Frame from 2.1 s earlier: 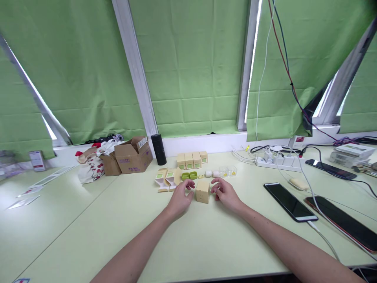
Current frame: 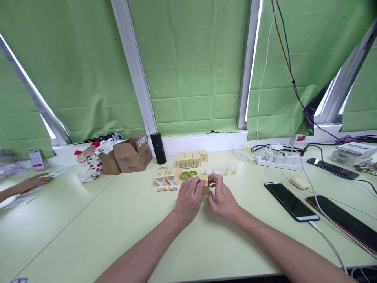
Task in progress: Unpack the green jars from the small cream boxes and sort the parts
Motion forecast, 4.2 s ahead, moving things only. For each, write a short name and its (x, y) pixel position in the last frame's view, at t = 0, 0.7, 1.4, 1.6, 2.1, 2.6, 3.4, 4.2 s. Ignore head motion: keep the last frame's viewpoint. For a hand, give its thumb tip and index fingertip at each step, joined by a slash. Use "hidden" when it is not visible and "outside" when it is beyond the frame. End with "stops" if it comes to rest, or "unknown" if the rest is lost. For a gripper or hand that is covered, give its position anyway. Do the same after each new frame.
small cream box with green label: (204, 186) (203, 189) (206, 188) (205, 188) (204, 187) (205, 189) (200, 186) (194, 177)
green jar lid with gold ring: hidden hidden hidden hidden (204, 186) (204, 187) (207, 183) (213, 185)
left hand: (199, 192)/(206, 182) (202, 195)/(203, 185) (203, 192)/(203, 182) (202, 193)/(201, 177) (203, 195)/(201, 177) (200, 195)/(201, 177) (197, 192)/(202, 175) (194, 176)/(186, 170)
right hand: (210, 195)/(208, 180) (210, 187)/(208, 178) (223, 180)/(212, 173) (220, 185)/(207, 179) (214, 186)/(212, 189) (211, 193)/(207, 186) (211, 181)/(213, 185) (214, 178)/(215, 183)

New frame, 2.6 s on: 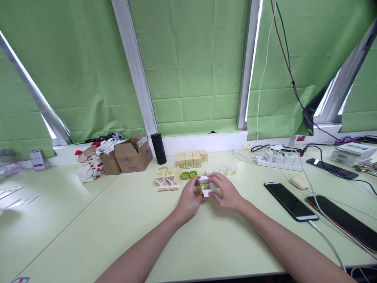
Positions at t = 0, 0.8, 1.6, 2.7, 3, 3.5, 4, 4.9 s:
small cream box with green label: (205, 189) (201, 186) (194, 176) (202, 182) (205, 177) stops
green jar lid with gold ring: (204, 187) (208, 183) (213, 185) (212, 189) stops
left hand: (200, 195)/(201, 177) (198, 192)/(202, 175) (194, 176)/(187, 170) (195, 178)/(198, 175) (200, 184)/(198, 172) (205, 187)/(200, 172) stops
right hand: (212, 192)/(207, 186) (211, 180)/(213, 184) (214, 178)/(216, 183) (205, 183)/(205, 182) (210, 178)/(208, 178) (210, 177)/(208, 177) (207, 182)/(206, 180) (212, 176)/(209, 177)

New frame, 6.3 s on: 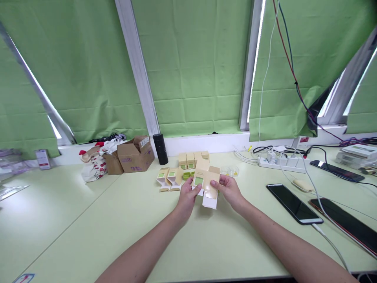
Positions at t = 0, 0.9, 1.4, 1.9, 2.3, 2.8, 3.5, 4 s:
small cream box with green label: (206, 185) (204, 180) (202, 181) (179, 185) (170, 201) (172, 198) stops
green jar lid with gold ring: (214, 190) (214, 190) (214, 190) (214, 190) (214, 190) (214, 190) (216, 188) (209, 181)
clear outer jar shell: (214, 196) (214, 196) (214, 196) (214, 196) (214, 196) (214, 196) (216, 194) (212, 186)
left hand: (204, 183)/(201, 176) (189, 182)/(196, 185) (196, 185)/(197, 184) (174, 183)/(171, 193) (164, 197)/(161, 211) (166, 197)/(159, 213) (213, 196)/(213, 181) (209, 184)/(206, 177)
right hand: (210, 182)/(209, 181) (214, 187)/(214, 176) (217, 184)/(215, 178) (216, 181)/(213, 179) (214, 182)/(212, 182) (214, 183)/(212, 182) (221, 182)/(217, 179) (218, 180)/(215, 179)

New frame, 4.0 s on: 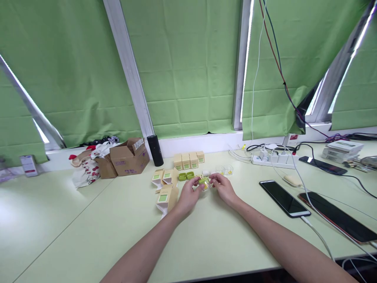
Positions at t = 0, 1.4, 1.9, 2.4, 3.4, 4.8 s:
clear outer jar shell: (206, 186) (206, 180) (205, 180) (206, 181) (205, 185) (222, 172)
left hand: (204, 184)/(201, 178) (199, 181)/(199, 175) (196, 178)/(197, 175) (198, 179)/(198, 176) (199, 181)/(199, 181) (195, 176)/(193, 180)
right hand: (212, 180)/(209, 179) (211, 176)/(205, 181) (205, 184)/(209, 171) (204, 186)/(208, 171) (203, 192)/(203, 175) (228, 176)/(225, 177)

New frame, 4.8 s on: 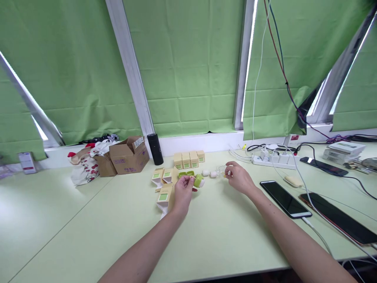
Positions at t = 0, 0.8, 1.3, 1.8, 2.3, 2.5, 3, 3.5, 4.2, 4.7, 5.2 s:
green jar lid with gold ring: (197, 181) (197, 182) (196, 181) (197, 184) (199, 183) (203, 179) (208, 177) (207, 179) (204, 178) (203, 180) (202, 182)
clear outer jar shell: (223, 171) (230, 174) stops
white inner jar cup: (201, 183) (202, 184) (200, 180) (201, 182) (204, 183) (208, 179) (213, 178) (212, 178) (207, 181) stops
left hand: (196, 176)/(194, 179) (196, 177)/(195, 180) (196, 181)/(196, 181) (198, 186)/(200, 184) (199, 181)/(201, 186) (195, 177)/(195, 187) (196, 178)/(195, 184) (196, 178)/(195, 180) (203, 181)/(202, 173) (204, 181)/(203, 175) (204, 182)/(204, 176)
right hand: (229, 176)/(226, 177) (240, 179)/(236, 177) (224, 175)/(217, 169) (208, 188)/(200, 179) (206, 187)/(204, 180) (207, 183)/(208, 176) (213, 176)/(208, 178) (210, 177)/(209, 177) (205, 186)/(208, 177) (209, 185)/(204, 175) (207, 187)/(201, 178)

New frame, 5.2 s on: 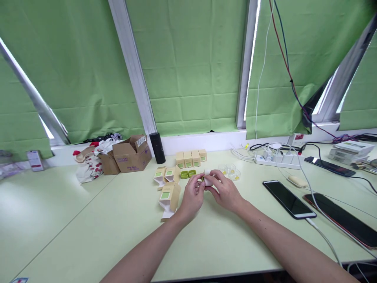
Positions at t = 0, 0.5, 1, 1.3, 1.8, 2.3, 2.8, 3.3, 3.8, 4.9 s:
left hand: (205, 181)/(206, 175) (206, 182)/(207, 176) (205, 180)/(207, 177) (203, 181)/(205, 176) (204, 186)/(202, 177) (204, 188)/(203, 178) (205, 182)/(205, 174) (204, 183)/(206, 177) (202, 183)/(207, 178) (205, 188)/(207, 176)

